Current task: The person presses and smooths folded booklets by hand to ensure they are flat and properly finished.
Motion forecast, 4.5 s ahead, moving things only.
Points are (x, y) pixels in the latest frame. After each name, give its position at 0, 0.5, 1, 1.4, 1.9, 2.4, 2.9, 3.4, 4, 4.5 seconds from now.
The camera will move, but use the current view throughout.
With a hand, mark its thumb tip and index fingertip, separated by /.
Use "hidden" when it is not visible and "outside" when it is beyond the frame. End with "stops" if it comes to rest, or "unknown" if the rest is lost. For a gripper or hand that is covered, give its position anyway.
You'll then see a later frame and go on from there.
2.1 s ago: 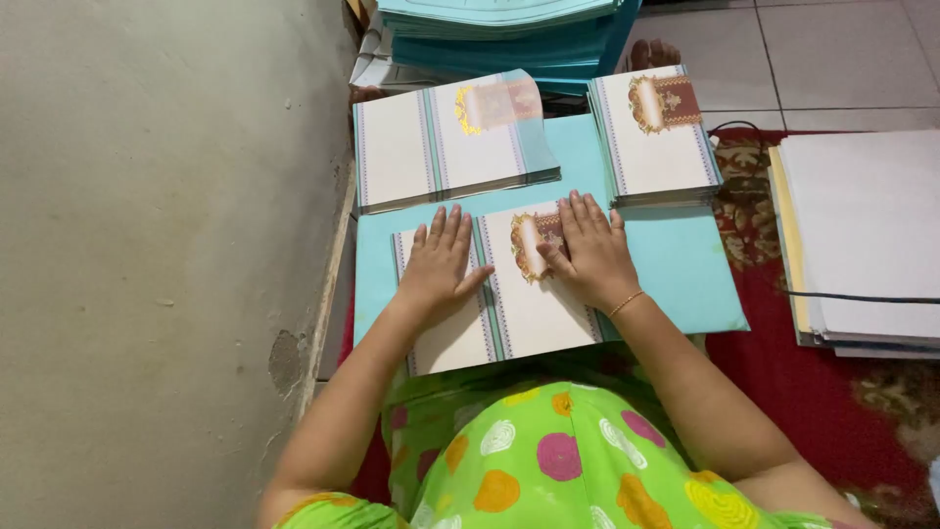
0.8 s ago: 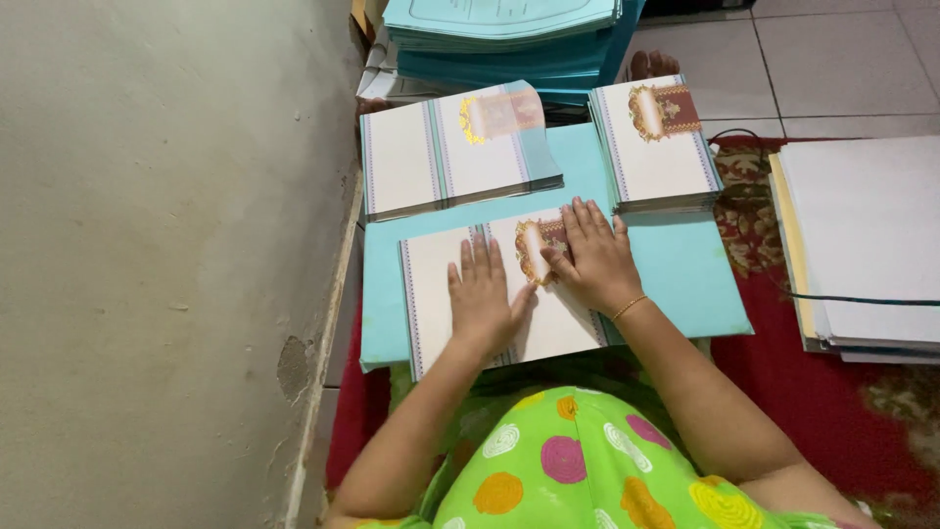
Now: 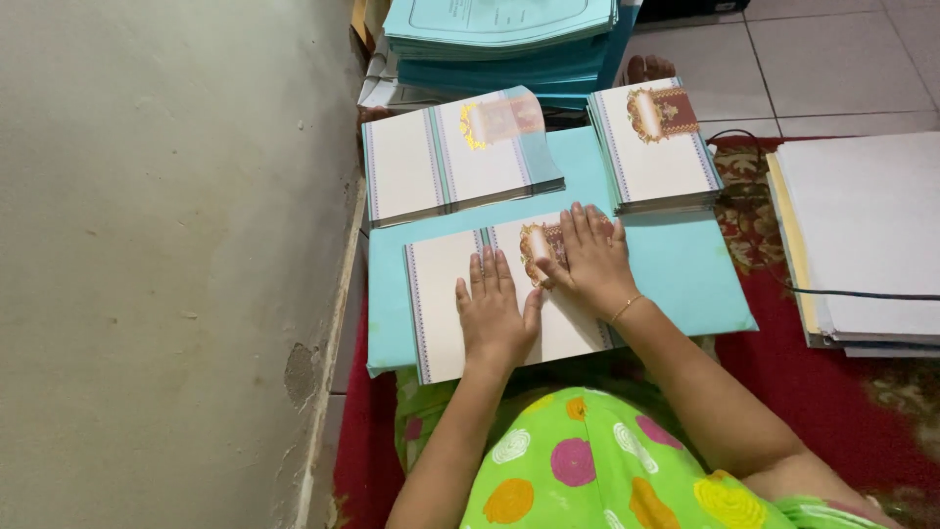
cream invitation card with teal and maroon decoration: (517, 294) (520, 296) (521, 297) (523, 296) (523, 294) (524, 294) (523, 296) (520, 297) (523, 300) (547, 288)
left hand: (537, 287)/(500, 256) (540, 290)/(505, 256) (540, 289)/(505, 255) (541, 289)/(507, 257) (566, 389)/(588, 340) (582, 390)/(584, 320) (583, 369)/(574, 306) (568, 346)/(555, 285) (533, 368)/(479, 301) (531, 357)/(491, 296)
right hand: (536, 258)/(562, 215) (536, 255)/(562, 211) (548, 291)/(571, 239) (564, 358)/(585, 297) (554, 271)/(574, 221) (554, 269)/(574, 225) (555, 269)/(573, 225) (554, 270)/(570, 226) (551, 269)/(571, 229) (576, 255)/(582, 224)

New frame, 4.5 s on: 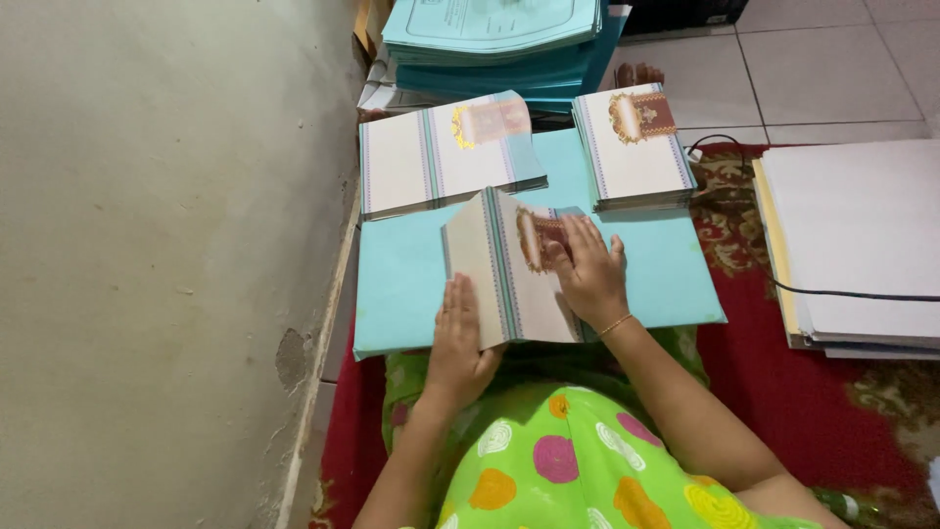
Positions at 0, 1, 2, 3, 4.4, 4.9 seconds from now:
cream invitation card with teal and maroon decoration: (521, 275) (537, 279) (536, 278) (537, 274) (525, 247) (522, 245)
left hand: (503, 339)/(467, 280) (516, 249)/(487, 210) (515, 266)/(488, 232) (516, 257)/(498, 221) (526, 339)/(525, 251) (527, 339)/(521, 250)
right hand: (550, 244)/(560, 217) (528, 271)/(521, 242) (531, 266)/(517, 241) (532, 260)/(521, 236) (518, 227)/(508, 208) (519, 226)/(507, 206)

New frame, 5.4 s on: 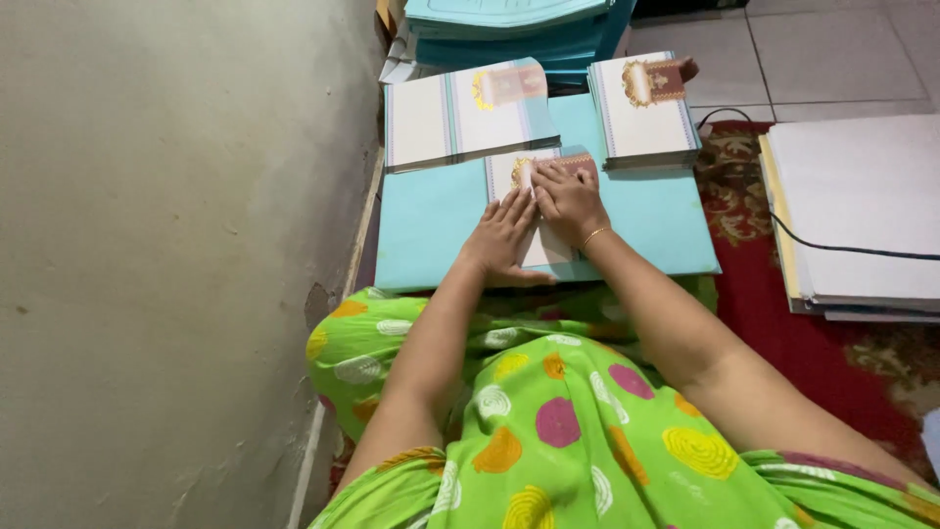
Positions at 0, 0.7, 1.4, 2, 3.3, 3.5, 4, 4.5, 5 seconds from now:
cream invitation card with teal and maroon decoration: (542, 207) (546, 208) (554, 208) (554, 208) (556, 212) (550, 222) (553, 215) (562, 214) (559, 225)
left hand: (547, 283)/(538, 204) (538, 229)/(503, 187) (543, 232)/(505, 186) (543, 232)/(507, 190) (535, 210)/(505, 185) (537, 208)/(513, 177) (539, 231)/(514, 191) (563, 281)/(523, 210) (541, 193)/(517, 164)
right hand: (539, 189)/(526, 171) (536, 190)/(526, 175) (791, 304)/(772, 268) (713, 216)/(712, 211) (544, 208)/(554, 178) (542, 218)/(539, 183) (552, 205)/(549, 175) (547, 224)/(554, 186) (544, 230)/(545, 195)

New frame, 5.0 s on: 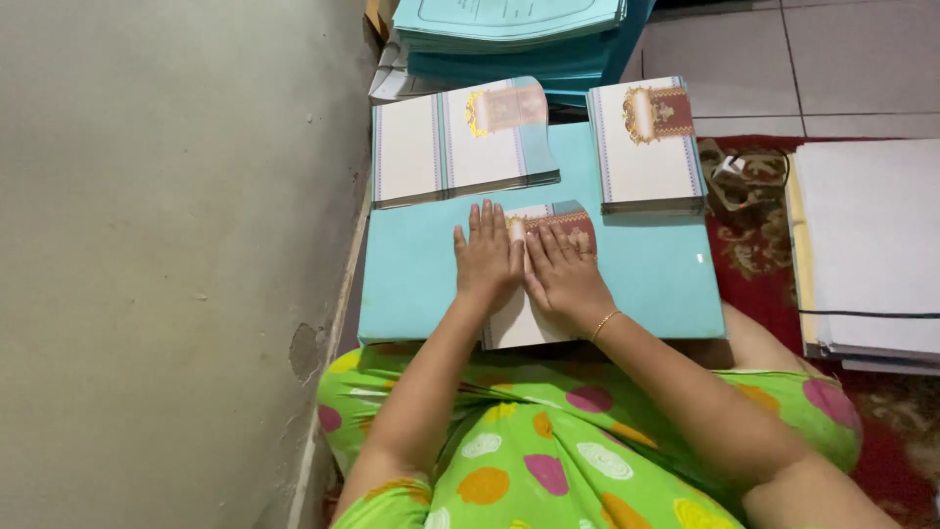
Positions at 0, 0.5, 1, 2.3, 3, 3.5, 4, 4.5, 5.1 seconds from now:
cream invitation card with teal and maroon decoration: (540, 273) (534, 271) (534, 271) (530, 274) (532, 275) (548, 304) (542, 314) (527, 270) (530, 267)
left hand: (521, 243)/(499, 209) (524, 317)/(507, 269) (527, 312)/(501, 272) (516, 285)/(494, 250) (517, 285)/(490, 250) (536, 386)/(545, 294) (571, 406)/(550, 310) (493, 293)/(453, 259) (513, 269)/(498, 234)
right hand: (526, 277)/(528, 239) (536, 258)/(549, 224) (534, 263)/(545, 226) (538, 261)/(544, 227) (525, 241)/(541, 207) (649, 333)/(628, 328) (578, 309)/(577, 279) (500, 281)/(511, 238) (519, 263)/(509, 235)

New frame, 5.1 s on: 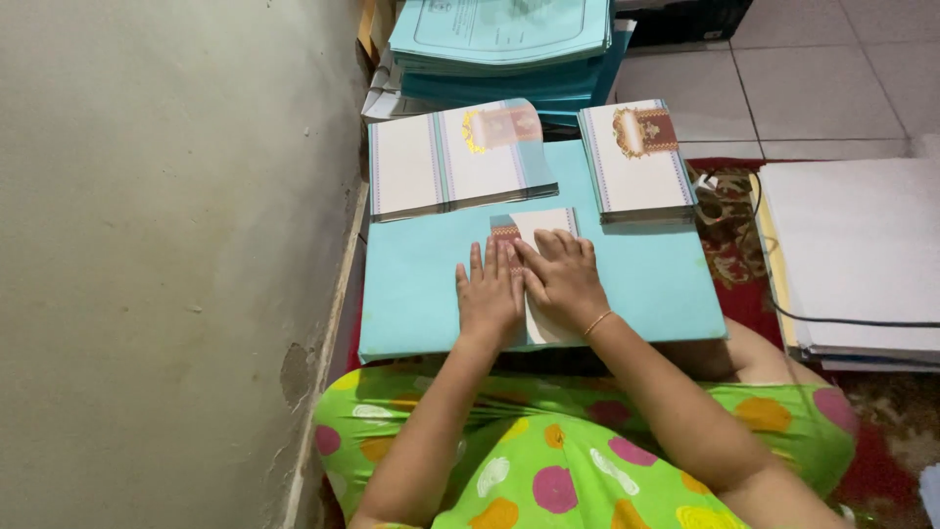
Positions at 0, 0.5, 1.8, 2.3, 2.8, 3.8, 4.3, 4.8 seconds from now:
left hand: (523, 278)/(505, 245) (524, 245)/(503, 216) (546, 264)/(501, 231) (538, 279)/(495, 244) (558, 312)/(516, 265) (558, 281)/(516, 236) (561, 261)/(518, 219) (535, 301)/(519, 261)
right hand: (527, 273)/(515, 245) (529, 273)/(517, 247) (528, 276)/(517, 247) (528, 275)/(517, 249) (525, 276)/(513, 250) (536, 278)/(525, 249) (550, 268)/(537, 239) (536, 282)/(546, 247)

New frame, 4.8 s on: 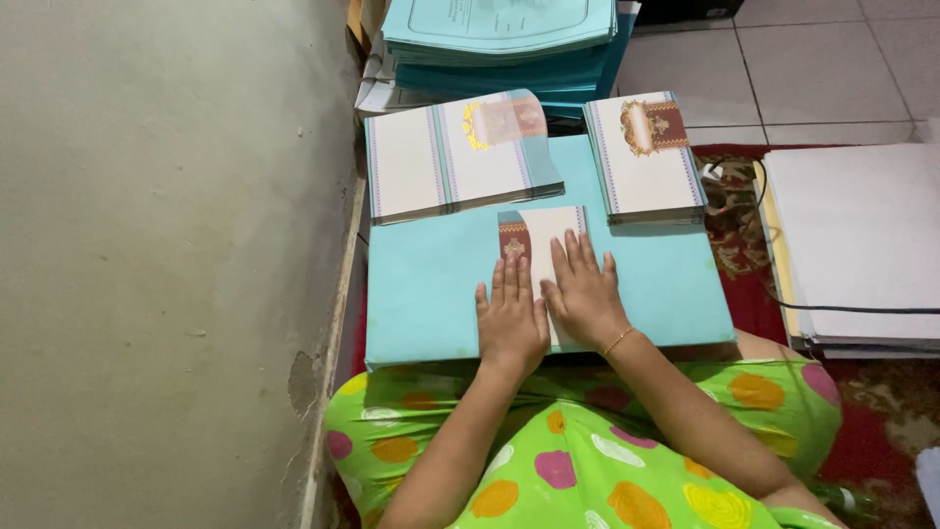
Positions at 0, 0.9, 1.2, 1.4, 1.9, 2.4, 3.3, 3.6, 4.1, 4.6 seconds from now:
cream invitation card with teal and maroon decoration: (545, 275) (544, 276) (544, 275) (545, 273) (548, 274) (548, 274) (535, 273) (541, 290) stops
left hand: (543, 301)/(525, 260) (543, 300)/(525, 261) (542, 300)/(524, 260) (543, 300)/(525, 260) (544, 299)/(526, 259) (544, 299)/(526, 259) (551, 300)/(517, 263) (589, 354)/(530, 309) (510, 287)/(468, 259) (539, 308)/(512, 269)
right hand: (542, 281)/(552, 244) (560, 323)/(568, 281) (539, 241)/(556, 207) (555, 301)/(569, 262) (545, 248)/(559, 213) (542, 238)/(558, 204) (555, 296)/(563, 262) (577, 300)/(586, 277) (569, 284)/(587, 250) (555, 292)/(567, 256)

